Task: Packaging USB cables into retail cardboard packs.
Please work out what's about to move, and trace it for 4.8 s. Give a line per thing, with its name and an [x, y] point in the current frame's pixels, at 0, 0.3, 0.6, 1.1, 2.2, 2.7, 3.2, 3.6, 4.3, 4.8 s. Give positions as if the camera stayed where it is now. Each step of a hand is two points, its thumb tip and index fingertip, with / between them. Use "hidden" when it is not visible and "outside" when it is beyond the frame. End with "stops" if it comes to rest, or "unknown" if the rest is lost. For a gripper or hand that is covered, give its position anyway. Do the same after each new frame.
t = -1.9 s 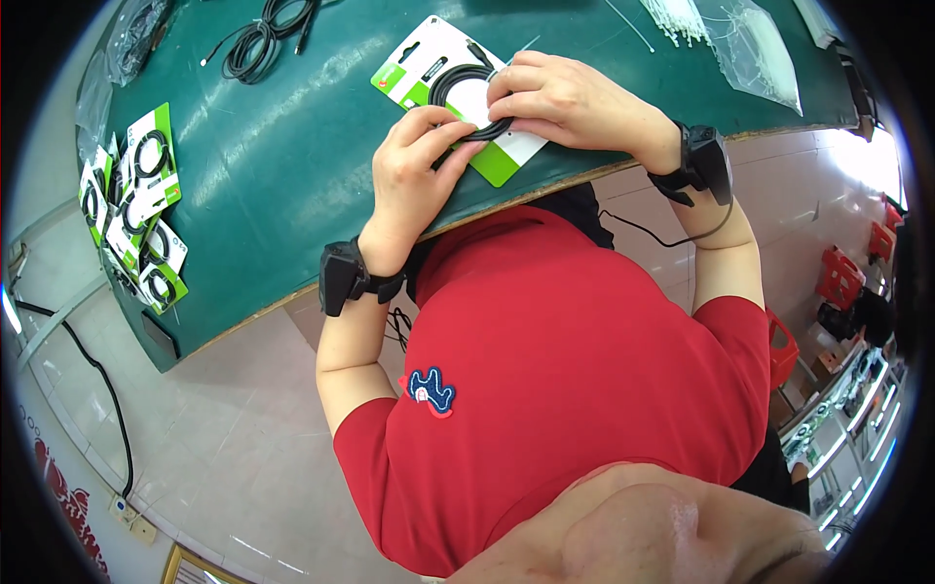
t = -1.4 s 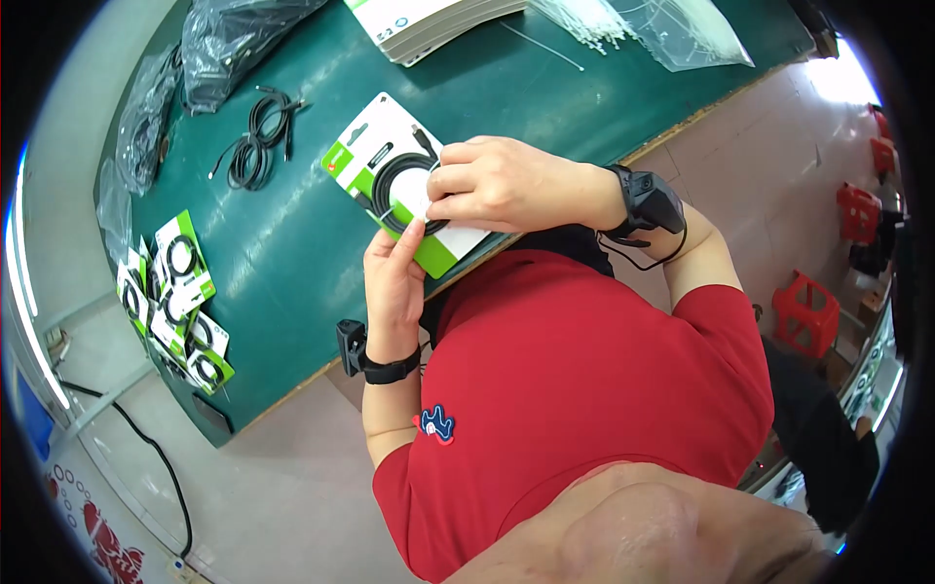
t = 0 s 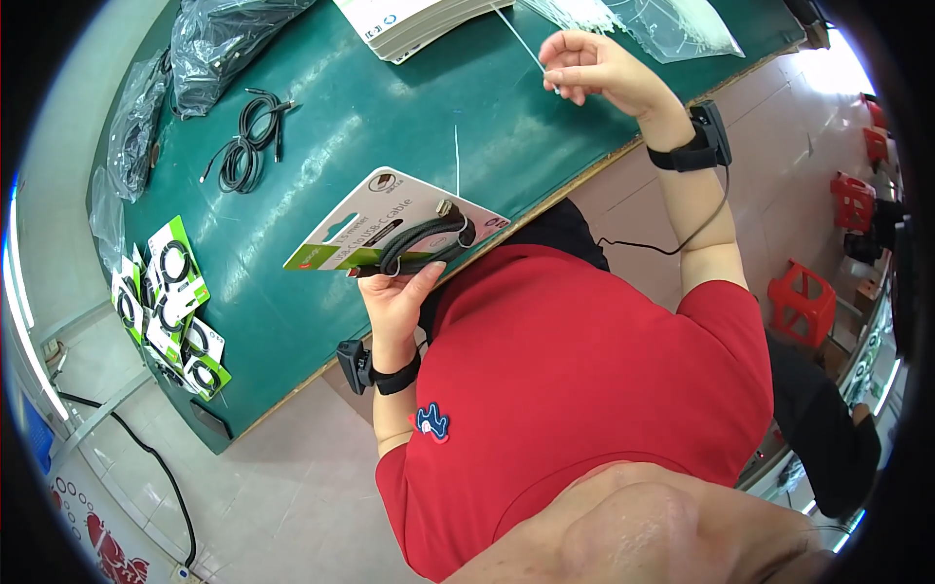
green and white retail card with coiled black USB cable: [402, 229] [402, 235] [468, 301] [503, 311] [509, 302] [517, 303] [517, 304] [515, 301] stops
white zip tie: [527, 50] [494, 80] [475, 103] [457, 137] [461, 135] [451, 165] [450, 169] [451, 174] [447, 180] [439, 181]
left hand: [439, 273]/[420, 241] [441, 274]/[419, 239] [462, 284]/[445, 256] [479, 290]/[466, 260] [481, 279]/[469, 256] [482, 283]/[479, 261] [482, 284]/[478, 262] [481, 283]/[475, 261] [495, 280]/[472, 260] [492, 280]/[473, 261]
right hand: [551, 81]/[550, 85] [521, 111]/[494, 107] [498, 94]/[472, 88] [478, 88]/[464, 97] [463, 133]/[460, 140] [450, 172]/[456, 175] [449, 178]/[455, 178] [448, 183]/[454, 180] [447, 188]/[451, 185] [445, 198]/[448, 194]

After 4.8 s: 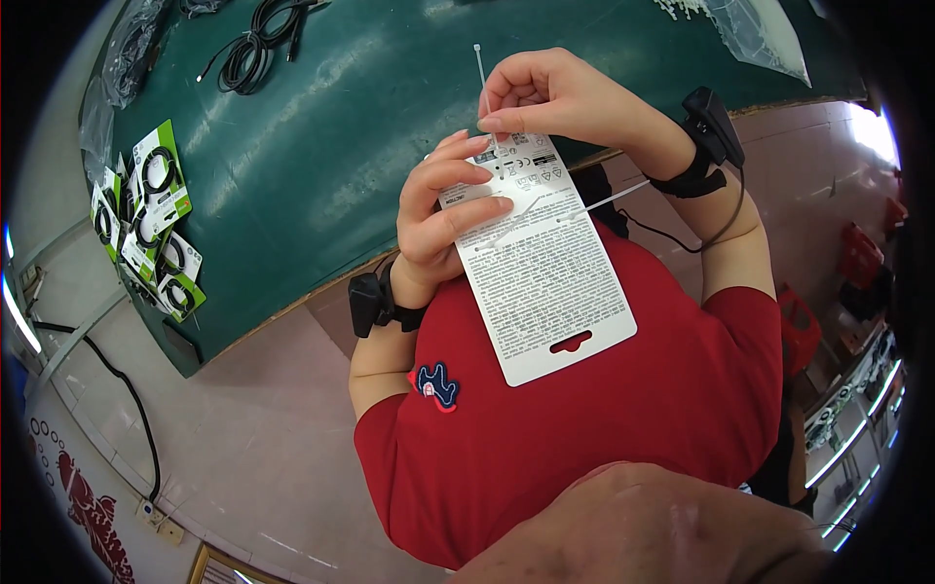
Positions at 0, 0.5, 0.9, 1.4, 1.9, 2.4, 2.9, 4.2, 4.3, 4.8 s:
green and white retail card with coiled black USB cable: [539, 258] [542, 258] [541, 258] [544, 254] [499, 152] [397, 67] [409, 62] [504, 146] [440, 95] [422, 89]
white zip tie: [486, 105] [495, 98] [488, 101] [492, 95] [446, 94] [477, 139] [477, 108] [519, 198] [495, 167] [492, 129]
left hand: [523, 229]/[511, 204] [524, 229]/[509, 203] [524, 228]/[512, 200] [512, 212]/[510, 183] [462, 164]/[446, 140] [417, 125]/[412, 105] [427, 118]/[425, 103] [460, 168]/[444, 148] [448, 156]/[429, 138] [428, 119]/[437, 112]
right hand: [489, 126]/[491, 123] [499, 146]/[514, 146] [497, 154]/[512, 151] [502, 146]/[514, 141] [520, 44]/[514, 42] [484, 121]/[473, 104] [477, 105]/[482, 93] [506, 190]/[490, 183] [504, 177]/[490, 166] [499, 139]/[495, 131]

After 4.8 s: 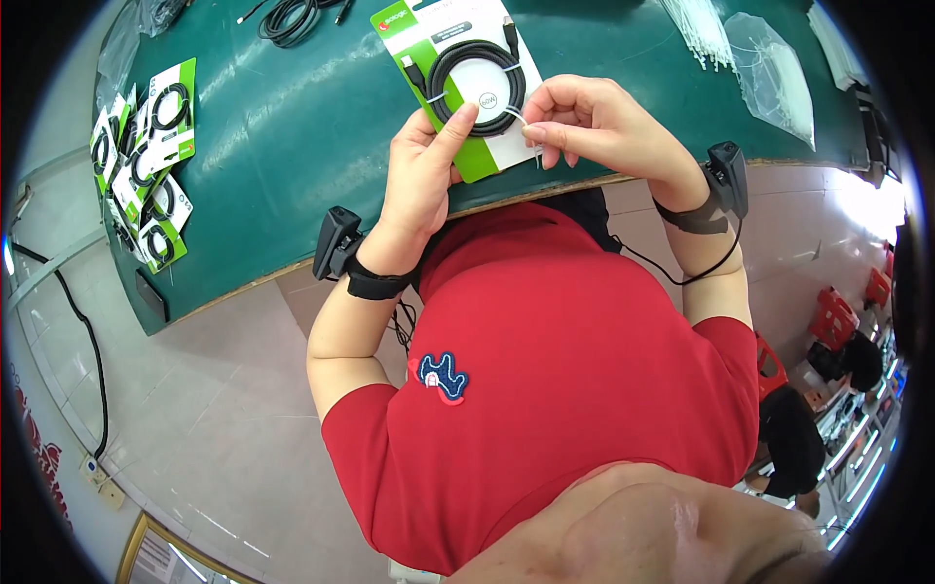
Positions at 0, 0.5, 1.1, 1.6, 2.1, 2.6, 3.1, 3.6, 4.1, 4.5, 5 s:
green and white retail card with coiled black USB cable: [467, 77] [466, 74] [459, 69] stops
white zip tie: [527, 128] [524, 124] [509, 102] [503, 102] [502, 100] [501, 111] [515, 107] stops
right hand: [533, 139]/[529, 132] [533, 140]/[528, 130] [517, 116]/[518, 108] [512, 117]/[514, 108] [511, 118]/[512, 106] [512, 116]/[514, 113] [518, 115]/[526, 113] [517, 115]/[525, 110] [513, 112]/[524, 109] stops

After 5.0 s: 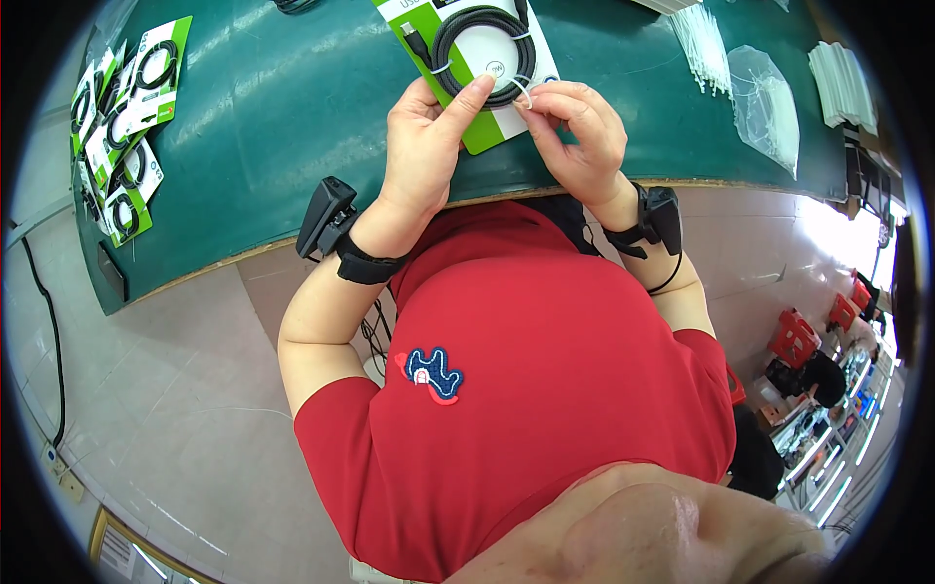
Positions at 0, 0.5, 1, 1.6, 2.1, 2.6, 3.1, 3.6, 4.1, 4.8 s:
green and white retail card with coiled black USB cable: [473, 50] [463, 42] [392, 183] [339, 169] [373, 123] [529, 73] [531, 64] [469, 56] stops
white zip tie: [524, 96] [509, 95] [458, 248] [476, 212] [311, 157] [508, 152] [517, 150] [519, 129] [514, 97] [512, 98]
left hand: [483, 81]/[481, 74] [476, 74]/[474, 65] [445, 163]/[458, 142] [374, 170]/[409, 180] [395, 135]/[420, 131] [471, 116]/[461, 91] [482, 117]/[479, 95] [472, 93]/[463, 83] [468, 87]/[475, 85] [466, 83]/[474, 81]
right hand: [524, 104]/[536, 102] [521, 101]/[525, 96] [597, 120]/[608, 96] [494, 204]/[490, 194] [536, 141]/[537, 125] [521, 117]/[511, 126] [521, 130]/[512, 143] [522, 137]/[515, 132] [522, 110]/[522, 97] [518, 108]/[524, 104]

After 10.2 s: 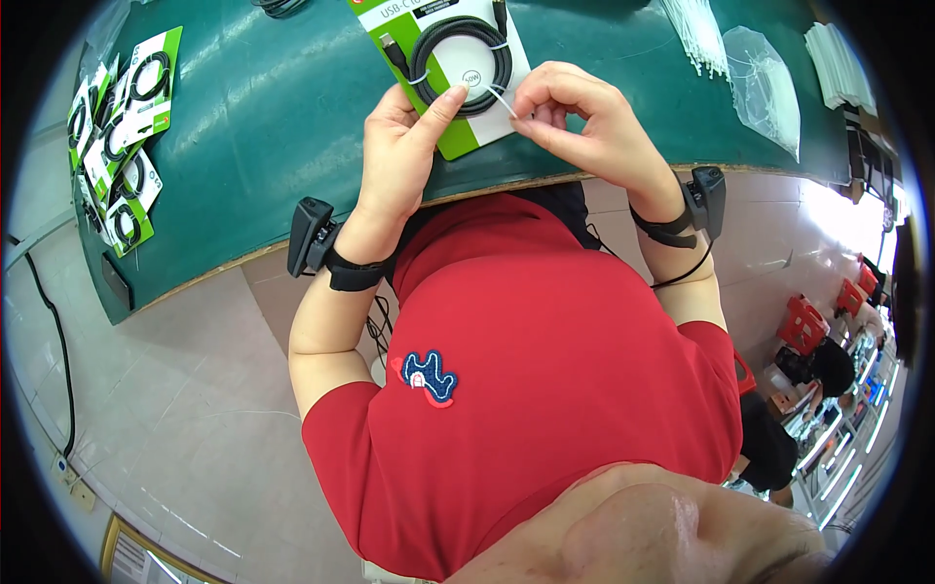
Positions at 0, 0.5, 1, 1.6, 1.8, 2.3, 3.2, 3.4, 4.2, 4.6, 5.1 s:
green and white retail card with coiled black USB cable: [451, 57] [462, 50] [462, 57] [472, 71] [469, 72] [468, 75] [469, 77] [469, 77] [469, 70] stops
left hand: [457, 91]/[456, 85] [469, 95]/[454, 88] [468, 92]/[463, 82] [470, 95]/[478, 94] stops
right hand: [526, 124]/[521, 114] [525, 126]/[518, 125] [520, 114]/[507, 100] [517, 118]/[519, 108] [515, 120]/[515, 110] [516, 119]/[515, 113] [522, 124]/[522, 116] stops

